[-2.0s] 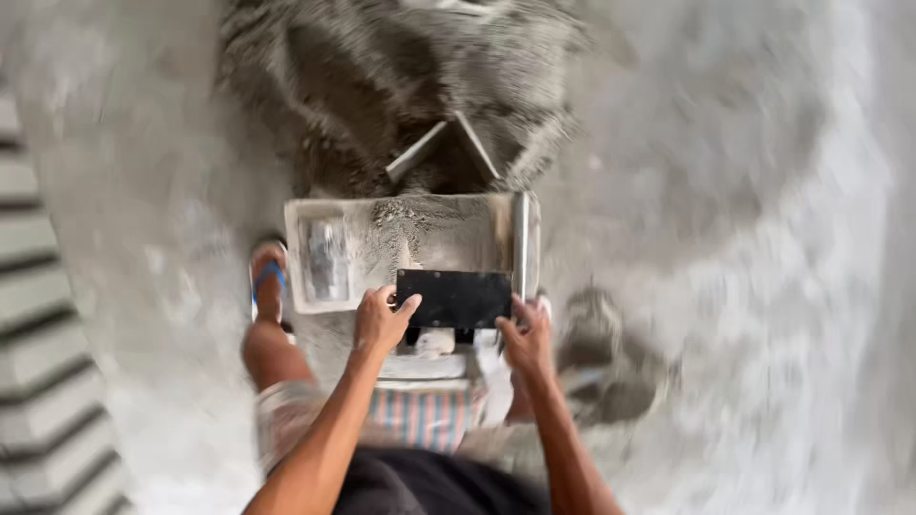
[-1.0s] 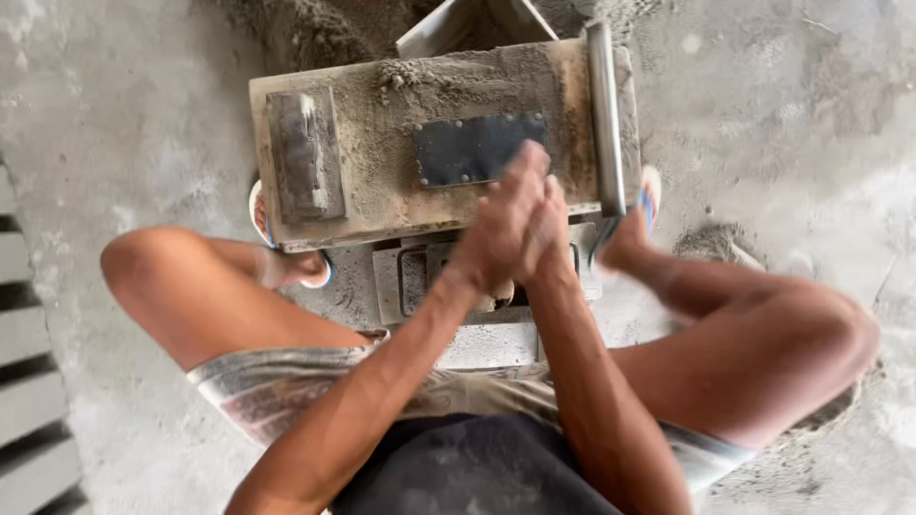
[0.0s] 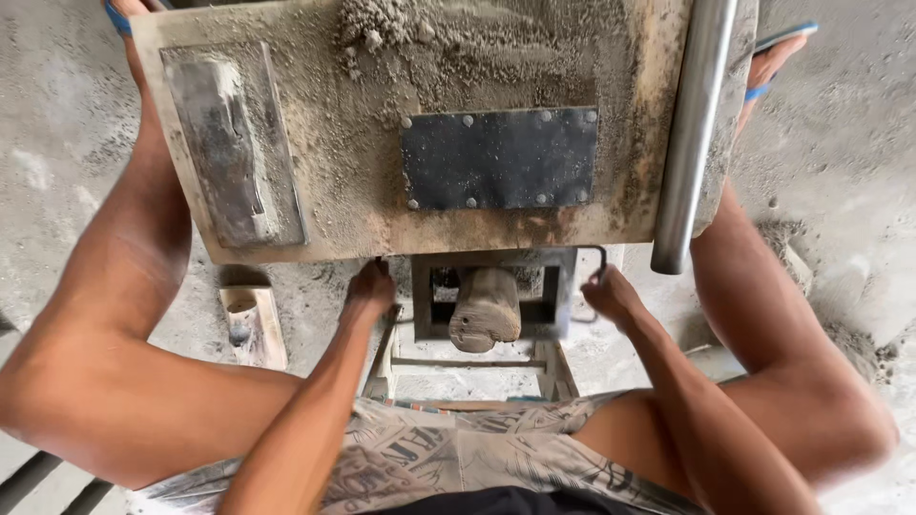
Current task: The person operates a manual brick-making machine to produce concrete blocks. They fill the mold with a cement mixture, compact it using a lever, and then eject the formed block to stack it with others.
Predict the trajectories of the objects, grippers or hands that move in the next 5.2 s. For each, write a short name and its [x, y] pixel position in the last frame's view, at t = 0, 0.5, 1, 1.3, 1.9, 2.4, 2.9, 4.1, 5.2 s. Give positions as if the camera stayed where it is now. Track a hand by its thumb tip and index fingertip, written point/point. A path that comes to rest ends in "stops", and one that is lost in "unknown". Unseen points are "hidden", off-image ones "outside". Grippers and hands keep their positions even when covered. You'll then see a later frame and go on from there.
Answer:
steel brick mold with handles: [494, 295] [503, 226] [501, 128] [495, 139] stops
left hand: [393, 284]/[390, 286] [282, 195]/[287, 186] [252, 54]/[273, 51] outside outside outside outside [399, 14]/outside outside
right hand: [582, 300]/[586, 293] [749, 198]/[694, 221] [728, 73]/[707, 129] outside outside outside outside outside outside

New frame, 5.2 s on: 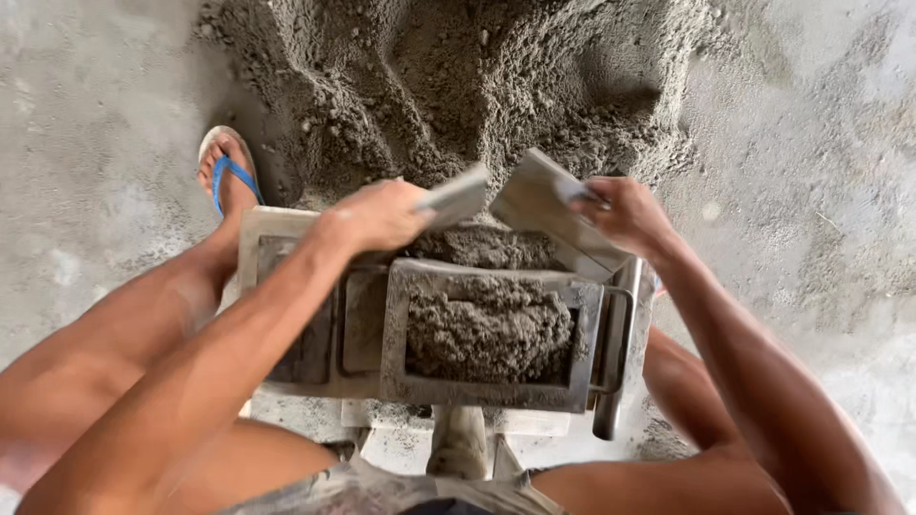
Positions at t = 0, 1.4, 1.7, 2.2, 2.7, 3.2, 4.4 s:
thick whitish scraper: [447, 200] [444, 283] [454, 314] [540, 287] [415, 121] [409, 142] [532, 358]
thin steel scraper: [558, 212] [510, 349] [552, 345] [513, 390] [482, 192] [522, 206] [504, 406]
left hand: [428, 236]/[422, 245] [432, 379]/[421, 328] [461, 411]/[442, 369] [484, 323]/[526, 297] [407, 136]/[408, 125] [397, 156]/[395, 129] [496, 396]/[540, 378]
right hand: [577, 221]/[588, 230] [576, 392]/[523, 375] [574, 434]/[570, 380] [573, 416]/[562, 423] [506, 198]/[508, 197] [545, 202]/[534, 200] [574, 430]/[561, 442]

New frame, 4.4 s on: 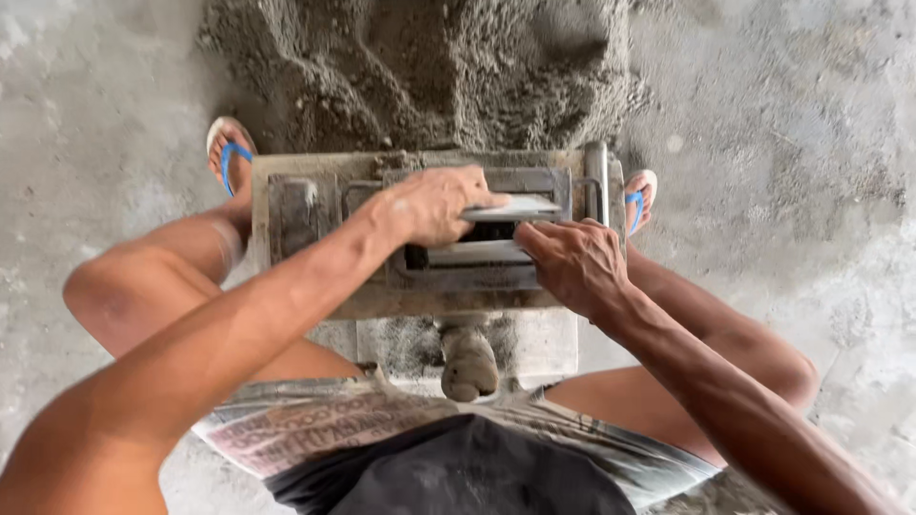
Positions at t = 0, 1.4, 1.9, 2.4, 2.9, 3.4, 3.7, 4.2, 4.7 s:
thick whitish scraper: [501, 207] [435, 94] stops
thin steel scraper: [484, 255] [506, 106] stops
wooden tamper block with handle: hidden hidden [145, 449] [244, 406] outside [485, 205] [493, 205] [484, 207] [466, 214]
shiny steel pipe: [597, 212] [597, 212] [597, 212] [597, 212] [597, 212] [599, 217] [605, 274] [665, 204] [525, 293]
left hand: [472, 228]/[507, 212] [445, 33]/[435, 26] [7, 305]/[15, 278] [265, 399]/[238, 387] outside [553, 236]/[528, 191] [561, 242]/[537, 198] [535, 233]/[518, 197] [435, 274]/[435, 188]
right hand: [541, 245]/[532, 260] outside outside [192, 375]/[208, 379] [197, 177]/[220, 235] [593, 274]/[618, 274] [630, 295]/[640, 290] [681, 172]/[639, 220] [512, 259]/[503, 293]

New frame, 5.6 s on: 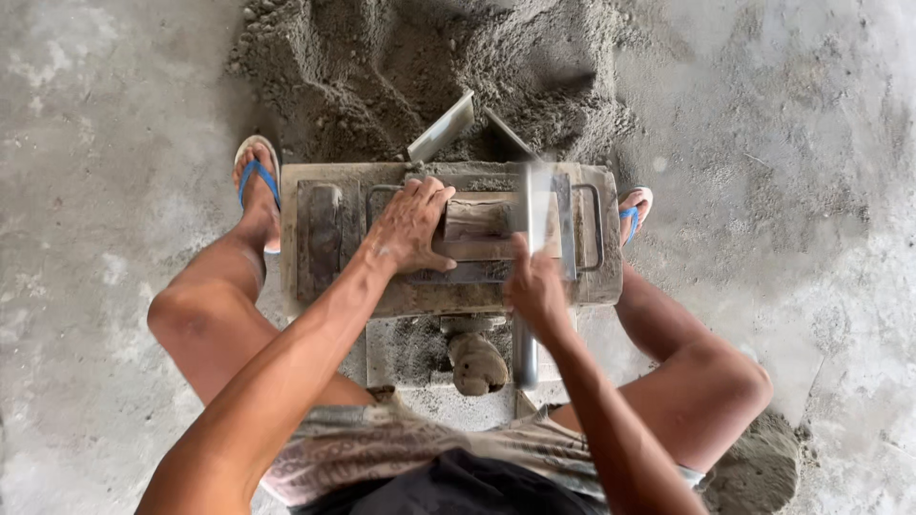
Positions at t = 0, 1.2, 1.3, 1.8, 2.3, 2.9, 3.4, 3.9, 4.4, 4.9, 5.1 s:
wooden tamper block with handle: [477, 225] [496, 224] [501, 223] [505, 221] [499, 210] [329, 203] [147, 438] [88, 442] hidden hidden hidden
shiny steel pipe: [530, 272] [551, 241] [532, 274] [556, 284] [583, 250] [577, 255] stops
left hand: [452, 275]/[451, 205] [461, 279]/[454, 200] [461, 272]/[454, 201] [483, 272]/[467, 192] [518, 252]/[506, 201] [404, 217]/[355, 171] [220, 421]/[185, 393] [289, 209]/[266, 169] [469, 241]/[481, 199] [570, 225]/[546, 180] [717, 220]/[713, 175]
right hand: [519, 234]/[528, 237] [547, 236]/[529, 262] [508, 256]/[505, 285] [563, 248]/[534, 278] [621, 264]/[613, 282] [410, 185]/[401, 157] [188, 415]/[180, 393] [317, 264]/[296, 238] [508, 230]/[507, 185] [692, 193]/[682, 186] [846, 369]/[875, 335]

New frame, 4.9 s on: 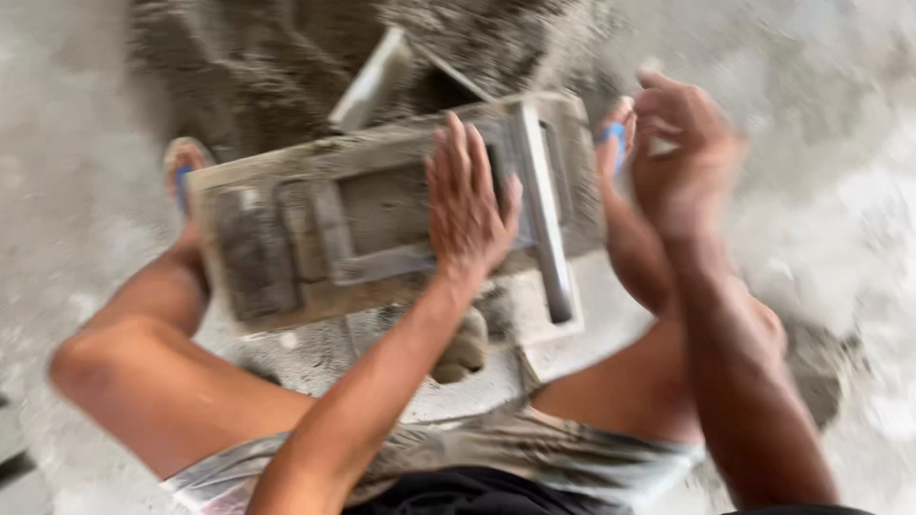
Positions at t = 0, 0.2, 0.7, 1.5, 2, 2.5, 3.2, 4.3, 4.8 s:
long flat steel trowel plate: hidden [761, 384] [747, 363] [662, 399] [652, 378] [640, 425] [728, 375] [488, 226] [278, 218]
left hand: [517, 185]/[474, 135] [703, 145]/[691, 83] [850, 391]/[819, 366] [821, 375]/[788, 361] [829, 354]/[790, 343] [831, 376]/[800, 371] [888, 331]/[843, 318] [304, 188]/[303, 150] [153, 189]/[166, 141]
right hand: [655, 119]/[638, 114] [894, 302]/outside [714, 388]/[712, 390] [695, 414]/[701, 422] [708, 415]/[689, 420] [642, 441]/[644, 452] [718, 386]/[726, 392] [499, 245]/[536, 229] [284, 229]/[321, 172]

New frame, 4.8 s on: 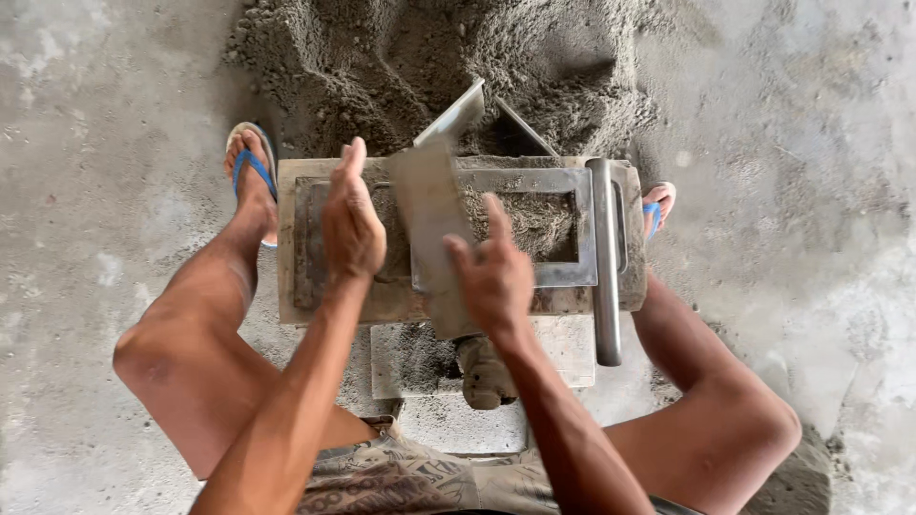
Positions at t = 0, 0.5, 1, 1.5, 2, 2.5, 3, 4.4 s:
long flat steel trowel plate: [437, 236] [541, 234] [576, 194] [524, 196] [490, 205] [521, 229] [613, 195] [557, 238]
left hand: [353, 190]/[364, 150] [448, 211]/[446, 177] [447, 203]/[448, 169] [438, 197]/[441, 163] [365, 203]/[375, 161] [424, 208]/[428, 172] [451, 206]/[455, 169] [439, 210]/[447, 167]
right hand: [445, 248]/[486, 204] [553, 241]/[609, 202] [595, 213]/[606, 205] [543, 201]/[543, 194] [486, 231]/[508, 234] [531, 257]/[563, 225] [630, 218]/[643, 214] [567, 261]/[608, 241]

